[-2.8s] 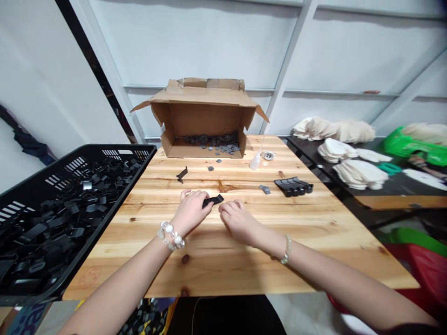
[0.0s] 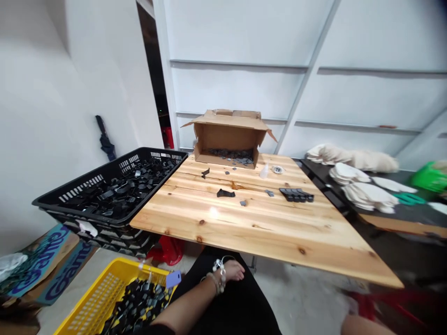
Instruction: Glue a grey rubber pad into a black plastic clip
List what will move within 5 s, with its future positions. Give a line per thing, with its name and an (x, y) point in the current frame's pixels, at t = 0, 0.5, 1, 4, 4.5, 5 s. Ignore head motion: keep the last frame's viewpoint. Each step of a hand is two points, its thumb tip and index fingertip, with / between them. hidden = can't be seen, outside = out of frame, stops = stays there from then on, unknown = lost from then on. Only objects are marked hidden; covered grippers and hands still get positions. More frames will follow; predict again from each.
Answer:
white glue bottle with long nozzle: (264, 172) (264, 172) (264, 170) (254, 164) (253, 165) (245, 171)

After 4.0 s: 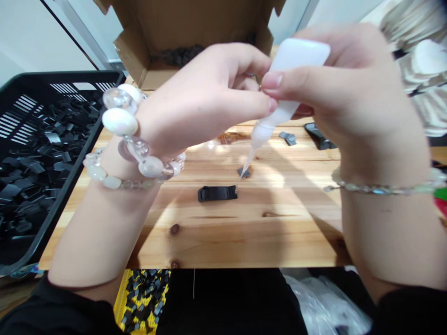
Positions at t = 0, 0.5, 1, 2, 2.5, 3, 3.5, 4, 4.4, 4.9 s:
white glue bottle with long nozzle: (290, 82) (282, 90) (248, 118) (242, 121) (240, 120) (241, 120) (237, 121) (237, 122) (258, 104) (316, 123)
right hand: (261, 82)/(277, 96) (255, 93)/(277, 101) (234, 122)/(238, 120) (234, 128)/(229, 122) (232, 128)/(228, 120) (231, 128)/(230, 120) (228, 129)/(228, 120) (225, 127)/(231, 119) (245, 103)/(257, 111) (303, 126)/(289, 128)

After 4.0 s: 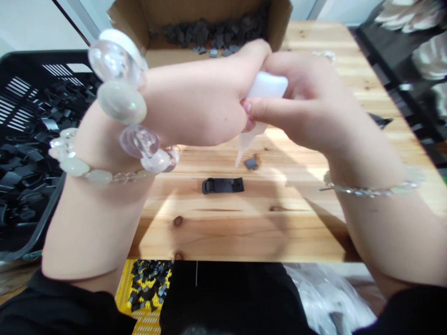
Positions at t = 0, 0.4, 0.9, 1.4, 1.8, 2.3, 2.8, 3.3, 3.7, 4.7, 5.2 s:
black plastic clip: (223, 185) (223, 185) (223, 185) (227, 191) (228, 186) (232, 176) (232, 174) (230, 172) (227, 165) (235, 175) (236, 177)
grey rubber pad: (251, 164) (251, 164) (251, 164) (251, 164) (249, 165) (276, 176) (288, 178) (295, 195) (277, 145) (245, 165) (244, 166)
white glue bottle with long nozzle: (261, 101) (281, 87) (327, 113) (269, 107) (269, 102) stops
right hand: (239, 112)/(247, 102) (264, 81)/(277, 93) (325, 113)/(307, 116) (262, 113)/(270, 106) (254, 161)/(252, 156) (287, 179)/(278, 185) (297, 185)/(299, 198) (300, 198)/(306, 190) (287, 154)/(277, 151) (247, 166)/(256, 170) (246, 167)/(260, 167)

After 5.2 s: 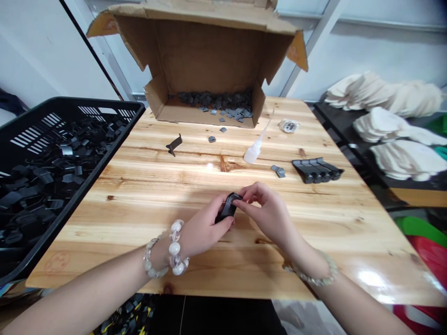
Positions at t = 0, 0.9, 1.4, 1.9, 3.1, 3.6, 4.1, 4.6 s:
black plastic clip: (227, 208) (228, 212) (228, 211) (224, 198) (359, 185) (363, 189) stops
grey rubber pad: (233, 200) (235, 203) (235, 202) (226, 191) hidden hidden hidden hidden
row of black plastic clips: (318, 170) (318, 170) (318, 170) (318, 170) (318, 170) (308, 169) (303, 220) (236, 265)
left hand: (233, 217)/(237, 203) (233, 220)/(238, 207) (234, 219)/(237, 206) (226, 201)/(229, 192) (232, 204)/(227, 193) (233, 206)/(227, 195) (235, 216)/(232, 202) (225, 276)/(244, 219)
right hand: (235, 200)/(246, 201) (235, 204)/(237, 203) (235, 203)/(237, 201) (224, 215)/(224, 216) (351, 172)/(351, 170) (298, 170)/(307, 163) (293, 232)/(294, 209) (228, 281)/(232, 231)

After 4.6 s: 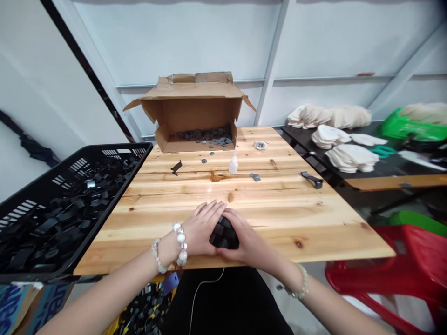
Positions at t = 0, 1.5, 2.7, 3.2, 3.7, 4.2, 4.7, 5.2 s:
white glue bottle with long nozzle: (233, 166) (233, 166) (233, 166) (233, 166) (233, 166) (232, 166) (230, 182) (226, 197)
row of black plastic clips: (223, 234) (102, 331) hidden hidden hidden hidden hidden hidden
white glue bottle with short tip: hidden hidden (167, 213) (167, 213) (167, 213) (193, 196) (213, 182) (213, 179)
left hand: (220, 251)/(229, 208) outside (201, 276)/(208, 275) (211, 280)/(209, 297) (169, 229)/(161, 218) unknown
right hand: (221, 250)/(219, 212) outside/(99, 327) (209, 248)/(213, 256) (218, 225)/(219, 233) (234, 191)/(237, 195) (228, 170)/(231, 169) (226, 184)/(224, 182) (223, 197)/(223, 203)

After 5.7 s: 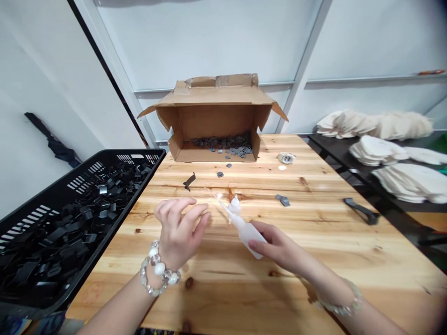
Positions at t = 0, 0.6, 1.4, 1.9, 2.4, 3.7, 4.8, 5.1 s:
white glue bottle with long nozzle: (251, 238) (248, 240) (250, 240) (252, 236) (251, 241) (237, 255) (238, 252) (240, 259)
left hand: (207, 214)/(209, 212) (218, 220)/(221, 222) (217, 226)/(221, 221) (222, 226)/(225, 220) (222, 230)/(227, 229) (253, 258)/(249, 256) (251, 256)/(248, 259) (253, 259)/(253, 259)
right hand: (245, 242)/(247, 246) (243, 244)/(244, 247) (244, 247)/(247, 249) (248, 243)/(249, 246) (247, 242)/(247, 252) (243, 233)/(245, 242) (247, 230)/(249, 236) (249, 230)/(248, 238)

